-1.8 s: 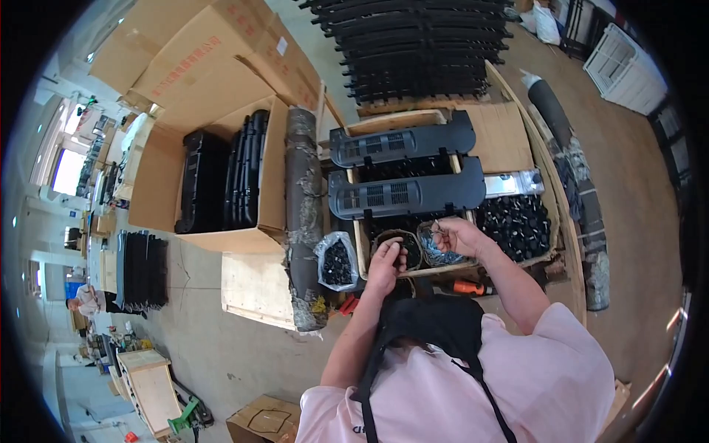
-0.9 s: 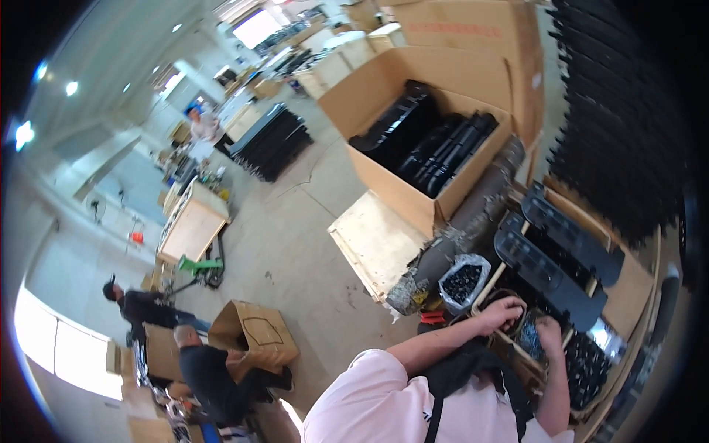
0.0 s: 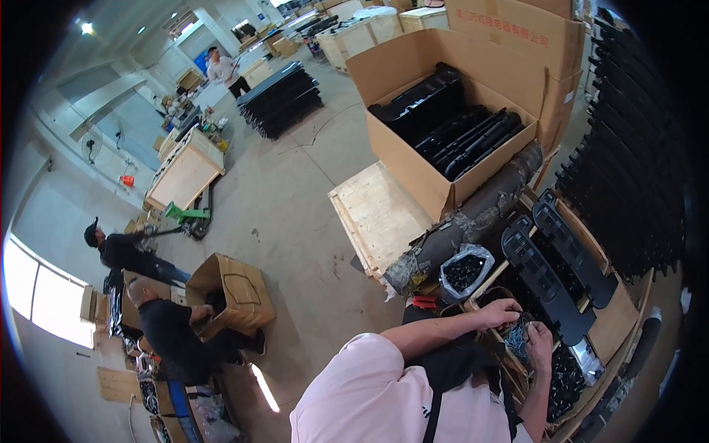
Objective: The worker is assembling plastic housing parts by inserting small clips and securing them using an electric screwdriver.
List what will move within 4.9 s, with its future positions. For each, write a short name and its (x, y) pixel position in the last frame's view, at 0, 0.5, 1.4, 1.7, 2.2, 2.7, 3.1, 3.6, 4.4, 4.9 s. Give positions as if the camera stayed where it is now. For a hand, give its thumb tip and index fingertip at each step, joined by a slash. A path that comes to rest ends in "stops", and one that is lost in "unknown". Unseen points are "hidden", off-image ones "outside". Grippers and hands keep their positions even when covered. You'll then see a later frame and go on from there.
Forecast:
bunch of silver metal pins: (528, 326) (526, 325) (522, 323) (520, 310) (522, 272) (529, 291) (535, 306) (534, 320) (541, 335) (553, 331)
left hand: (518, 316)/(521, 313) (522, 322)/(524, 316) (515, 330)/(518, 322) (514, 312)/(519, 302) (515, 274)/(522, 266) (511, 272)/(519, 264) (517, 288)/(522, 285) (517, 314)/(522, 310) (531, 338)/(535, 330) (546, 333)/(554, 324)
right hand: (531, 327)/(526, 327) (533, 324)/(531, 323) (526, 329)/(529, 326) (523, 316)/(525, 315) (524, 278)/(528, 278) (522, 279)/(526, 276) (541, 300)/(538, 295) (540, 316)/(537, 315) (541, 338)/(539, 337) (553, 338)/(555, 336)

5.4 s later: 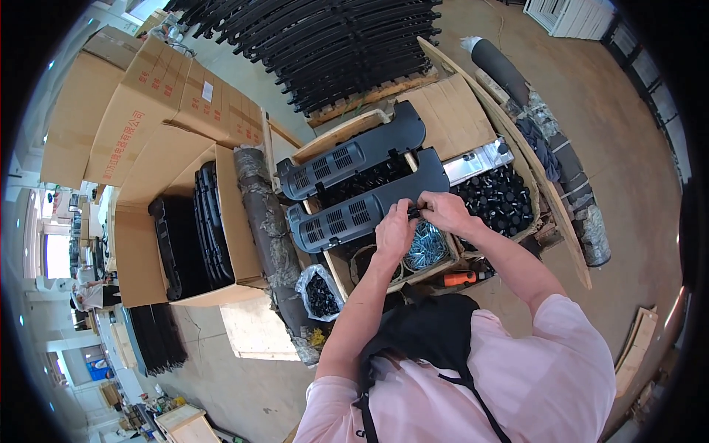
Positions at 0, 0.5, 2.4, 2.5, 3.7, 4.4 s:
bunch of silver metal pins: (421, 212) (422, 211) (401, 154) (400, 154) (365, 185) (360, 193)
left hand: (416, 222)/(410, 208) (393, 228)/(399, 224) (396, 163)/(393, 151) (396, 163)/(393, 151) (341, 190)/(361, 198) (351, 195)/(359, 193)
right hand: (425, 213)/(424, 206) (436, 209)/(428, 204) (405, 154)/(405, 151) (405, 155)/(406, 152) (367, 177)/(364, 174) (363, 184)/(360, 181)

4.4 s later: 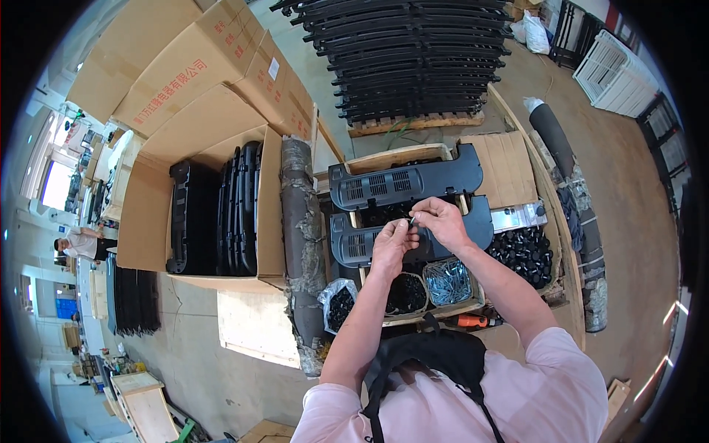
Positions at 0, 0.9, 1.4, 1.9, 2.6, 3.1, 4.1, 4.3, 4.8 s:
bunch of silver metal pins: (412, 221) (389, 218) (379, 204) hidden hidden hidden hidden hidden hidden
left hand: (403, 221)/(409, 221) (387, 227)/(381, 216) (378, 211)/(375, 200) (375, 212)/(371, 198) (354, 261)/(356, 258) (416, 286)/(412, 280) (397, 284)/(398, 280) (397, 279)/(397, 274) (396, 259)/(409, 259)
right hand: (418, 214)/(415, 209) (397, 218)/(398, 215) (387, 205)/(388, 201) (384, 203)/(385, 198) (413, 300)/(407, 295) (412, 262)/(408, 260) (409, 275)/(408, 270) (406, 278)/(407, 273) (403, 278)/(401, 272)

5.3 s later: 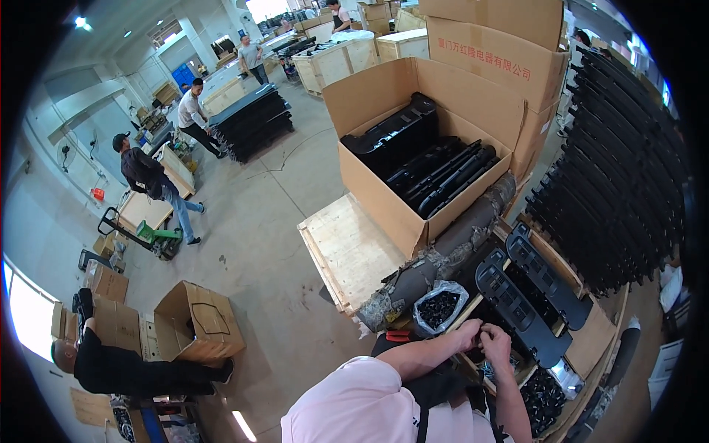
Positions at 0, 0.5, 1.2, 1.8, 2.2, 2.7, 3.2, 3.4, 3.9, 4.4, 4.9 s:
orange power screwdriver: hidden hidden (470, 407) (478, 412) (508, 426) (529, 385) (539, 378) (544, 378) (558, 387) (562, 379) (562, 362)
handful of small black screws: hidden hidden (483, 341) (478, 339) (478, 345) (491, 347) (502, 350) (498, 355) (498, 366) hidden hidden
left hand: (484, 319)/(491, 328) (489, 340)/(483, 348) (489, 332)/(491, 337) (485, 327)/(489, 328) (487, 331)/(490, 336) (501, 328)/(502, 337) (512, 335)/(515, 341) (508, 339)/(511, 345) (509, 353)/(511, 365) (524, 350)/(514, 359) (524, 352)/(516, 359)
right hand: (484, 335)/(483, 329) (498, 387)/(496, 382) (481, 414)/(475, 414) (483, 403)/(481, 401) (506, 418)/(509, 408) (520, 374)/(540, 359) (530, 372)/(548, 360) (529, 376)/(547, 363) (543, 382)/(559, 375) (549, 375)/(562, 369) (546, 362)/(556, 354)

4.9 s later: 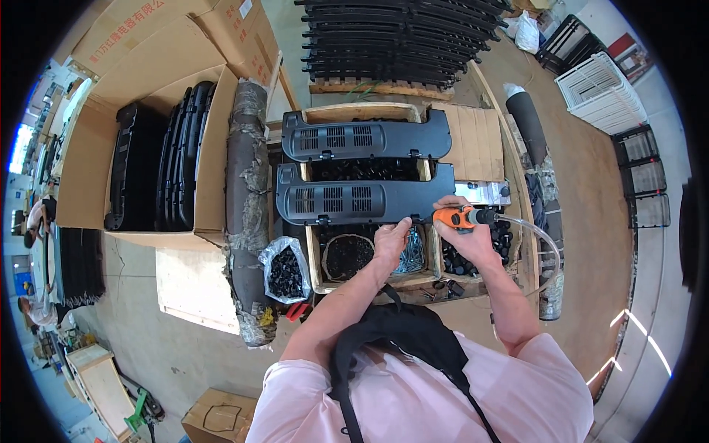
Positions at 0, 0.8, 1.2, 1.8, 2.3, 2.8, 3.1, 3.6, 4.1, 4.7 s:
orange power screwdriver: (456, 218) (483, 230) (476, 242) (467, 247) (466, 240) (455, 224) (441, 214) (445, 215) (443, 218) (417, 226)
handful of small black screws: hidden (402, 238) (397, 248) (401, 249) (408, 249) (392, 242) (392, 237) (391, 246) (377, 252) (360, 248)
left hand: (409, 217)/(408, 230) (401, 223)/(408, 227) (399, 232)/(409, 232) (401, 231)/(409, 231) (403, 231)/(417, 234) (390, 227)/(397, 224) (390, 221)/(397, 223) (391, 227)/(396, 231) (377, 231)/(385, 232) (348, 229)/(363, 229)
right hand: (438, 224)/(443, 205) (465, 232)/(472, 207) (459, 246)/(468, 222) (451, 250)/(460, 225) (448, 243)/(459, 220) (436, 227)/(446, 204) (423, 224)/(427, 204) (425, 228)/(429, 200) (424, 231)/(428, 200) (401, 234)/(404, 206)

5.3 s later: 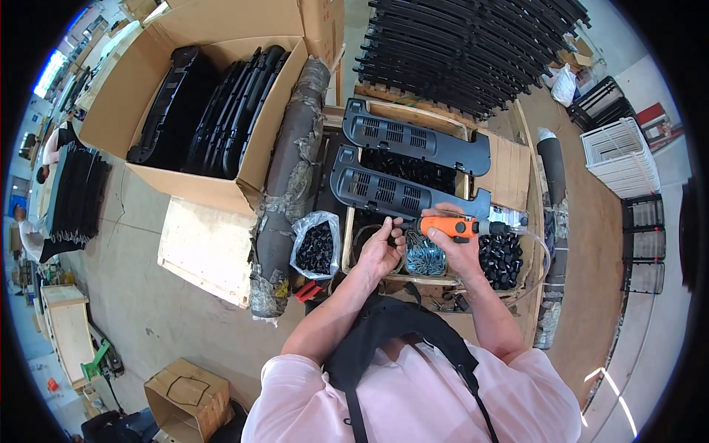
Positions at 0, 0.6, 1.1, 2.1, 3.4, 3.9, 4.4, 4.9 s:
orange power screwdriver: (448, 227) (429, 212) (408, 208) (434, 204) (433, 224) (427, 213) (406, 202) (392, 198)
left hand: (386, 218)/(399, 222) (366, 208)/(387, 221) (373, 203)/(386, 220) (374, 218)/(386, 218) (375, 216)/(389, 216) (378, 217)/(392, 215) (396, 215)/(398, 224) (399, 211)/(402, 221)
right hand: (434, 231)/(440, 207) (410, 217)/(417, 193) (390, 217)/(391, 199) (415, 210)/(419, 186) (416, 234)/(417, 205) (405, 219)/(412, 192) (387, 210)/(391, 183) (375, 212)/(373, 190)

